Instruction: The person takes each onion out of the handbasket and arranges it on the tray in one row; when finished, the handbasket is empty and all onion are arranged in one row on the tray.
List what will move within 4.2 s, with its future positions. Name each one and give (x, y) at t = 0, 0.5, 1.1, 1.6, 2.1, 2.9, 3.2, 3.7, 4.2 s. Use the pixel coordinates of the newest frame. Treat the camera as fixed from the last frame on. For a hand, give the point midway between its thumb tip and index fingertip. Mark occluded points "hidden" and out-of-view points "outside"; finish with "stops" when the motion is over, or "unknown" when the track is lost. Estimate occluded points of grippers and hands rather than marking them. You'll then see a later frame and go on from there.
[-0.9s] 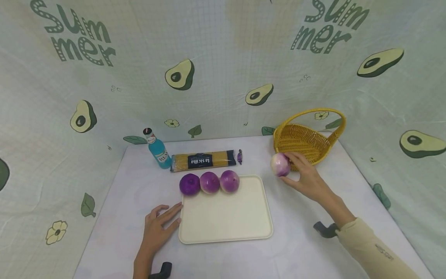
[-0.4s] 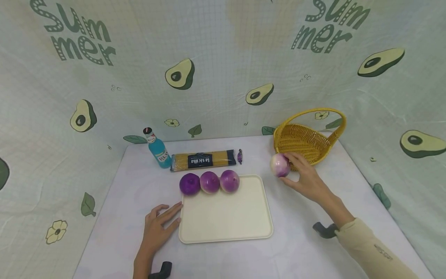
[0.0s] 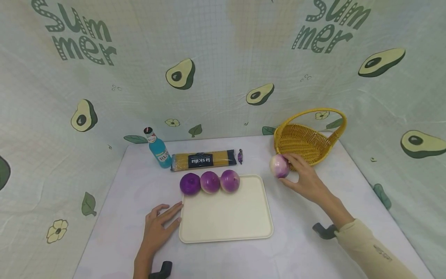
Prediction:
pale purple and white onion: (279, 167) (278, 168) (277, 170) (276, 171) (276, 172) (274, 173) (274, 173) (272, 174) (270, 176)

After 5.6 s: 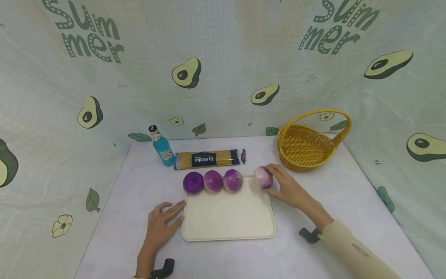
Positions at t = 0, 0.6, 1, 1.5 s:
right hand: (268, 180) (264, 182) (262, 183) (259, 184)

